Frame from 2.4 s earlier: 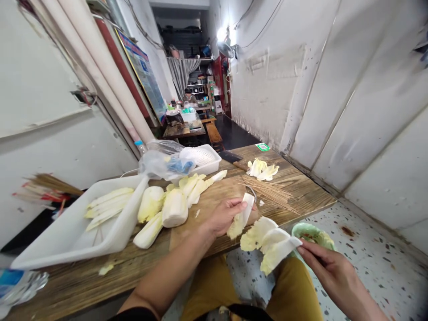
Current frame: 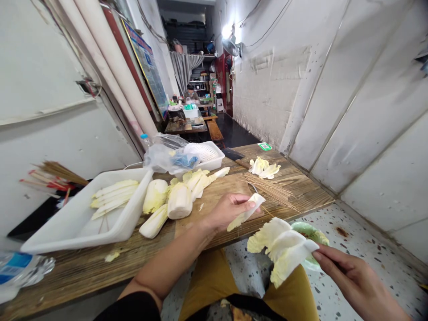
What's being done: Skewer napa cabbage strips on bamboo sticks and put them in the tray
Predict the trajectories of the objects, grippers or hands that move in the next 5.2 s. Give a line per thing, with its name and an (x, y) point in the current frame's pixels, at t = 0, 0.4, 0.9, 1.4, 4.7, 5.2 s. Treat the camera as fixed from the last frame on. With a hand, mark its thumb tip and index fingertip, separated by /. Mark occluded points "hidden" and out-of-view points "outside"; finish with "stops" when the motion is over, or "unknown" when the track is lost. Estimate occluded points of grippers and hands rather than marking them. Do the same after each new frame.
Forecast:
bamboo skewer loaded with cabbage strips: (282, 247) (283, 252) (283, 250) (280, 242) (114, 197) (114, 197)
napa cabbage strip: (246, 211) (247, 217) (249, 221) (254, 225) hidden hidden
left hand: (259, 204)/(260, 210) (262, 209)/(262, 217) (264, 212)/(265, 217) (270, 215)/(265, 222) (227, 212)/(229, 208) unknown
right hand: (311, 259)/(302, 250) (313, 265)/(303, 257) (312, 266)/(305, 262) (306, 250)/(294, 245) (265, 202)/(267, 202) (286, 208)/(281, 210)

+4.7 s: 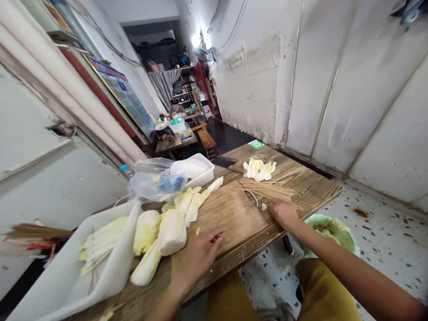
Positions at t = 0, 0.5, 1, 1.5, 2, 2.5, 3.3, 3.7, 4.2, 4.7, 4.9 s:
bamboo skewer: hidden (284, 219) (281, 214) (279, 210) (277, 206) hidden hidden (268, 230) (264, 254) (266, 267) (265, 267)
napa cabbage strip: hidden hidden hidden hidden (263, 173) (251, 163) (265, 254) (241, 276) (218, 279) (231, 295) (235, 295)
right hand: (267, 210)/(269, 209) (291, 213)/(286, 216) (273, 203)/(276, 202) (283, 213)/(287, 215) (282, 211)/(285, 214) (271, 196)/(273, 196) (265, 247)/(271, 254) (277, 262)/(266, 252) (294, 289)/(278, 266) (285, 289)/(269, 264) (287, 290)/(270, 267)

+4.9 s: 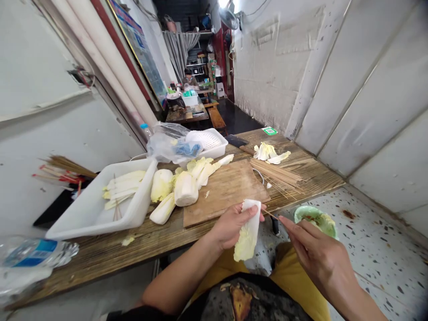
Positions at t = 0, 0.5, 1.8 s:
left hand: (260, 207)/(264, 208) (263, 211)/(267, 210) (269, 210)/(267, 215)
right hand: (290, 233)/(278, 218) (299, 238)/(285, 223) (304, 240)/(288, 223)

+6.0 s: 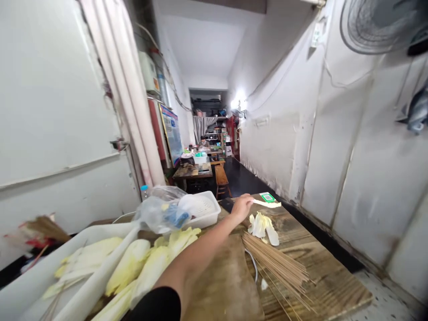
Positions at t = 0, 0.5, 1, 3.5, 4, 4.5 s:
bamboo skewer: hidden hidden (241, 292) hidden hidden outside
napa cabbage strip: hidden hidden (232, 319) hidden hidden outside
napa cabbage strip: (265, 203) (212, 251) (190, 285) outside outside outside
left hand: (252, 204)/(256, 202) (210, 239)/(207, 238) (191, 259)/(201, 245) outside outside outside

